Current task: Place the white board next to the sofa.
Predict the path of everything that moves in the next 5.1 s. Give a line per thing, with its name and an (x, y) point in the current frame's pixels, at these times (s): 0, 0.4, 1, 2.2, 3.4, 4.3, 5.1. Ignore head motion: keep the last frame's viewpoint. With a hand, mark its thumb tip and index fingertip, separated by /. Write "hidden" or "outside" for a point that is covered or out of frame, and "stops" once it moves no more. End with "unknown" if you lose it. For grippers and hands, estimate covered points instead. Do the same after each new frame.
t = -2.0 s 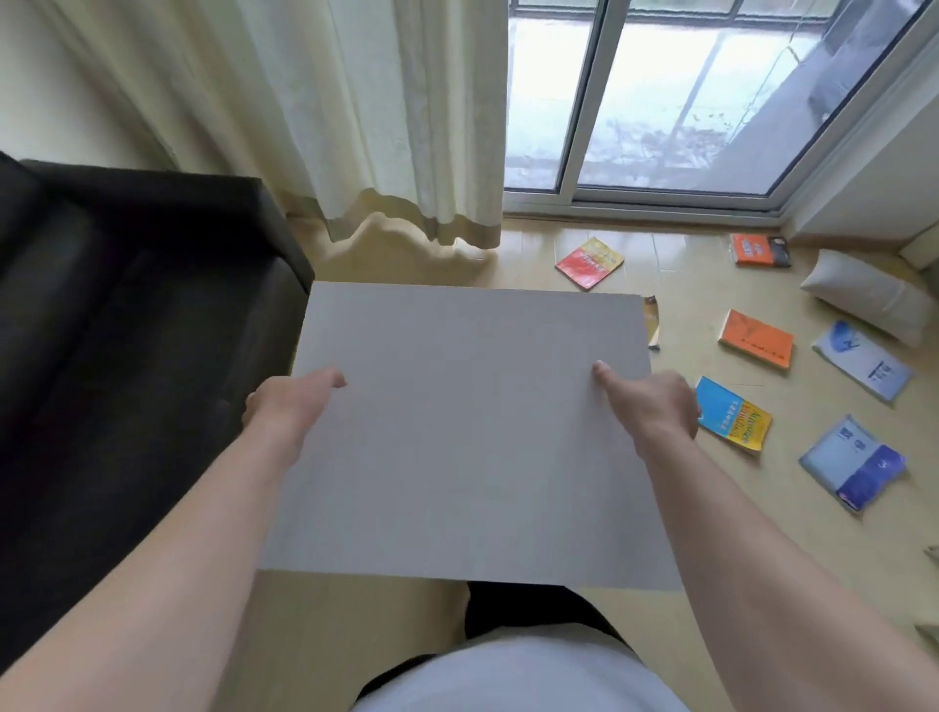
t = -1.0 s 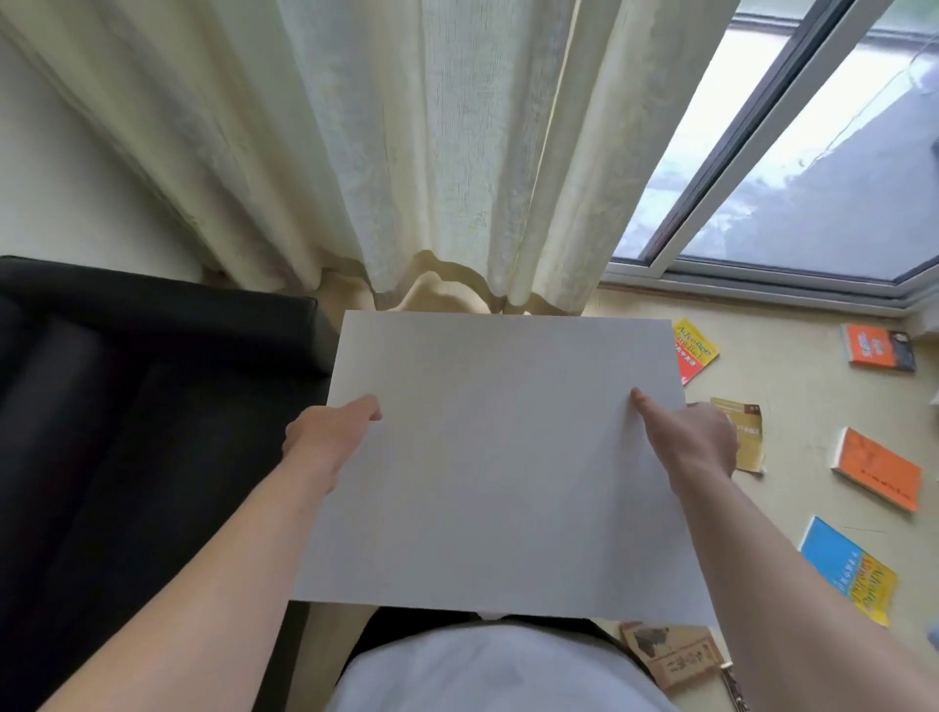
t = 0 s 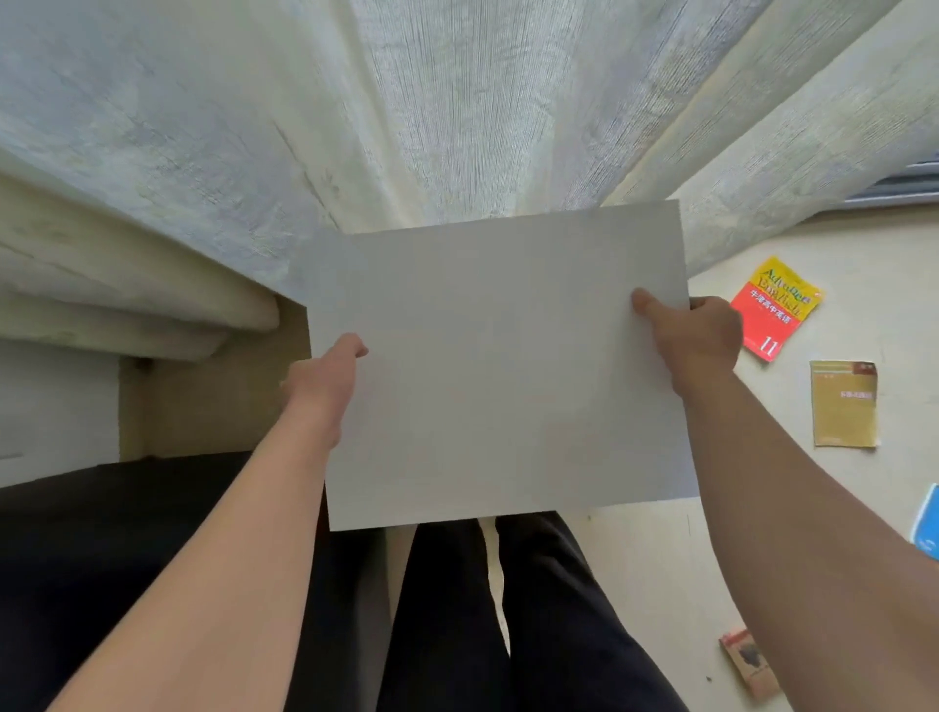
white open-front side table: (502, 364) (490, 328) (469, 325) (476, 320) (493, 333) (493, 333) hidden
left hand: (360, 341)/(338, 364) (376, 308)/(364, 320) (364, 314)/(354, 323) (369, 335)/(363, 323) (861, 454)/(772, 438) outside outside
right hand: (634, 285)/(657, 315) (588, 263)/(608, 284) (559, 275)/(571, 287) (569, 294)/(603, 303) outside unknown

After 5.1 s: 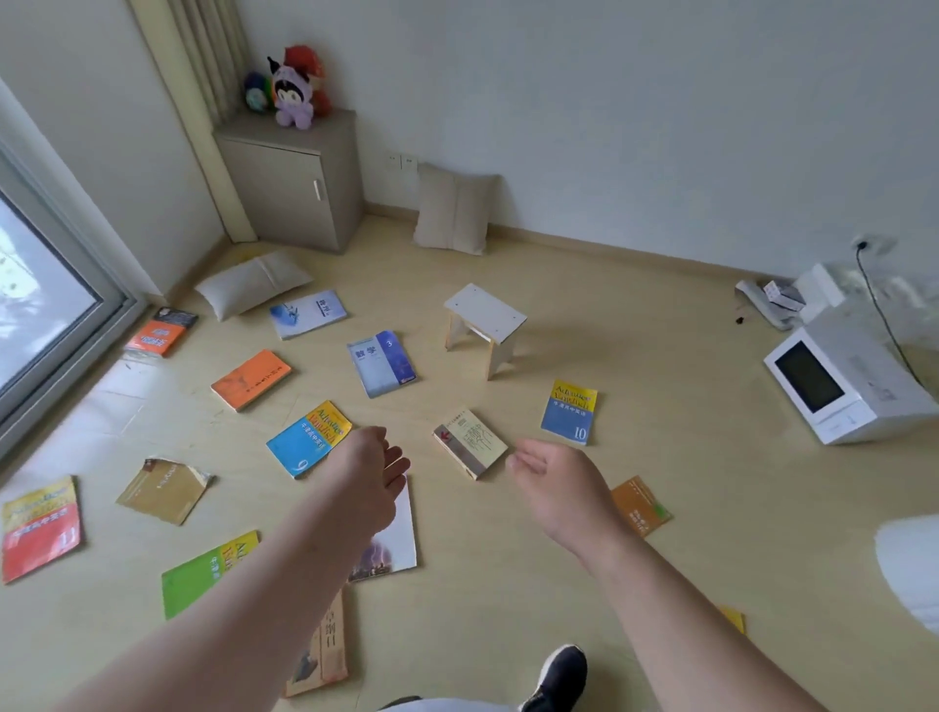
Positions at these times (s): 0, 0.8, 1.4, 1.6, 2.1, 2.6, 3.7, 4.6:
small white stool: (484, 321) (484, 321) (484, 321) (484, 321) (484, 321) (484, 321) (493, 291) (505, 306)
left hand: (387, 432)/(397, 439) (534, 281)/(543, 284) (540, 210)/(540, 219) (555, 212)/(558, 217) (546, 196)/(546, 201) (498, 235)/(499, 229) (487, 276)/(485, 282) (518, 272)/(523, 274)
right hand: (515, 455)/(517, 452) (645, 233)/(636, 236) (607, 166)/(598, 170) (604, 160)/(592, 167) (577, 159)/(570, 167) (518, 215)/(520, 204) (488, 253)/(491, 265) (479, 237)/(487, 258)

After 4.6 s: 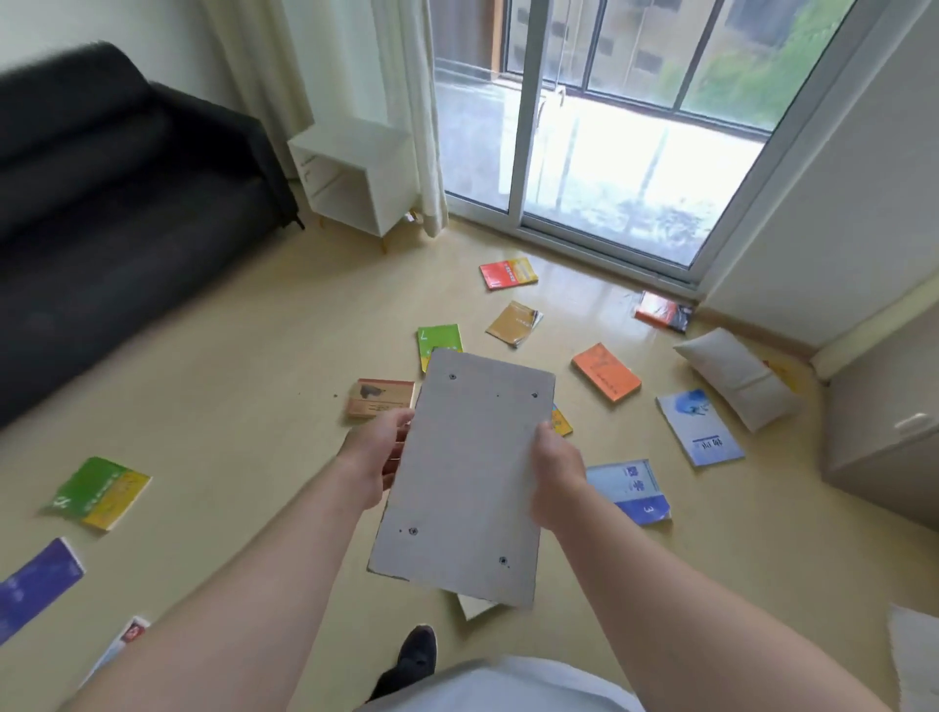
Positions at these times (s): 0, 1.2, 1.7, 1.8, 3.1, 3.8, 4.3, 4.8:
small white stool: (467, 473) (200, 287) (147, 226) (139, 204) (237, 196) (276, 260) stops
left hand: (424, 416)/(426, 429) (139, 186)/(134, 194) (99, 136)/(103, 162) (88, 121)/(94, 148) (220, 174)/(217, 175) (262, 243)/(257, 243) stops
right hand: (538, 421)/(518, 441) (222, 214)/(232, 247) (155, 158)/(174, 191) (150, 147)/(167, 181) (264, 187)/(265, 196) (294, 254)/(301, 259) (294, 259)/(304, 267) (295, 261)/(304, 268)

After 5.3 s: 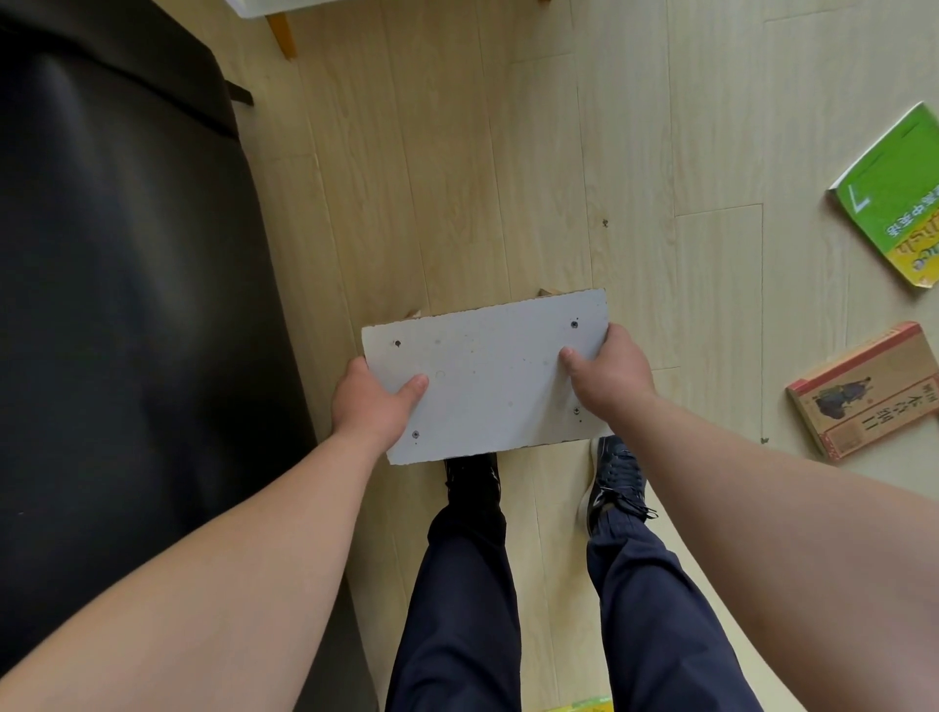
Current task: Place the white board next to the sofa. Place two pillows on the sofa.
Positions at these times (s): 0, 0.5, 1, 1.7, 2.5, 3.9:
left hand: (422, 375)/(381, 364) (422, 392)/(379, 383) (422, 382)/(368, 381) unknown
right hand: (570, 344)/(591, 332) (568, 365)/(592, 352) (589, 360)/(656, 345) unknown

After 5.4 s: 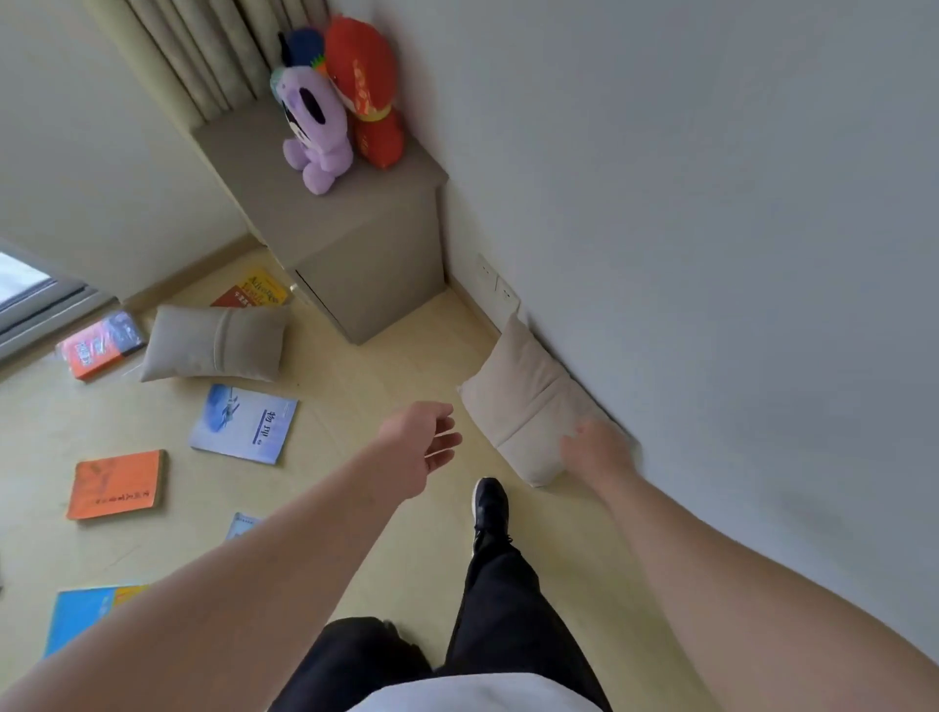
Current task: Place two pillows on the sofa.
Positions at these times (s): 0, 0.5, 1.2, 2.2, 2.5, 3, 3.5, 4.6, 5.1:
square beige pillow: (536, 404) (536, 404) (515, 418) (345, 368) (231, 479) outside outside outside outside
left hand: (451, 411)/(453, 412) (487, 373)/(491, 377) (465, 409)/(469, 411) (234, 393)/(244, 370) outside outside outside outside unknown
right hand: (573, 439)/(578, 437) (569, 397)/(578, 394) (523, 419)/(540, 416) (314, 358)/(336, 401) (138, 495)/(143, 545) outside outside outside outside

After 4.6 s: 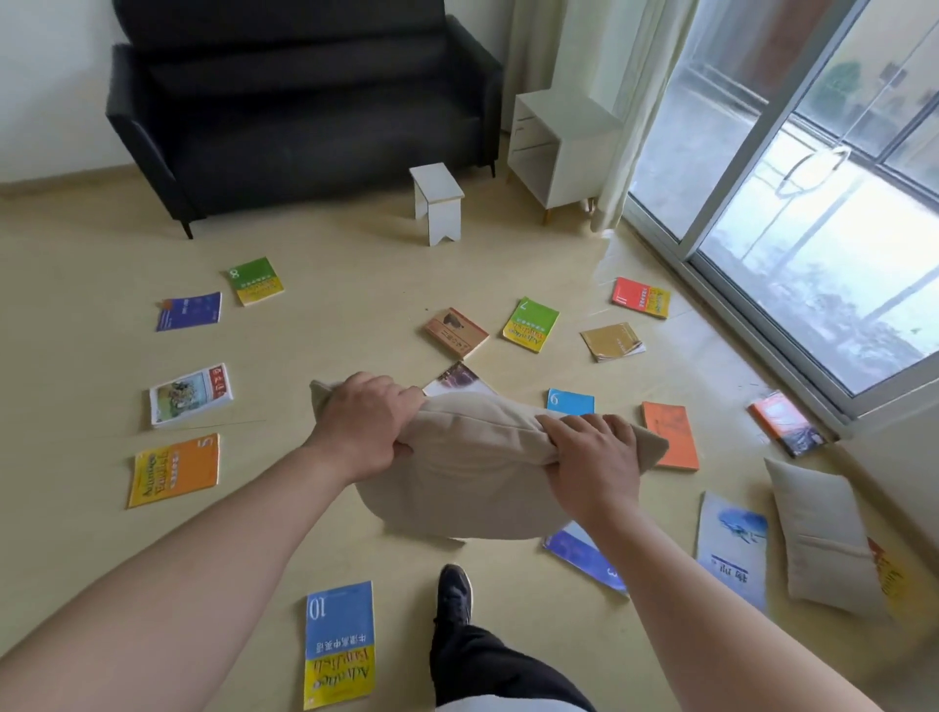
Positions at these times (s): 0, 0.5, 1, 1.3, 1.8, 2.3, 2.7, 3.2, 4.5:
square beige pillow: (477, 462) (364, 270) (281, 177) (264, 127) (298, 55) outside outside outside (418, 31)
left hand: (400, 455)/(402, 421) (276, 248)/(303, 240) (212, 154)/(231, 144) (201, 108)/(216, 96) (258, 49)/(259, 30) outside outside outside (399, 36)/(401, 16)
right hand: (552, 456)/(538, 433) (412, 309)/(445, 256) (352, 207)/(365, 190) (323, 153)/(340, 132) (346, 70)/(374, 45) outside outside outside (410, 42)/(430, 32)

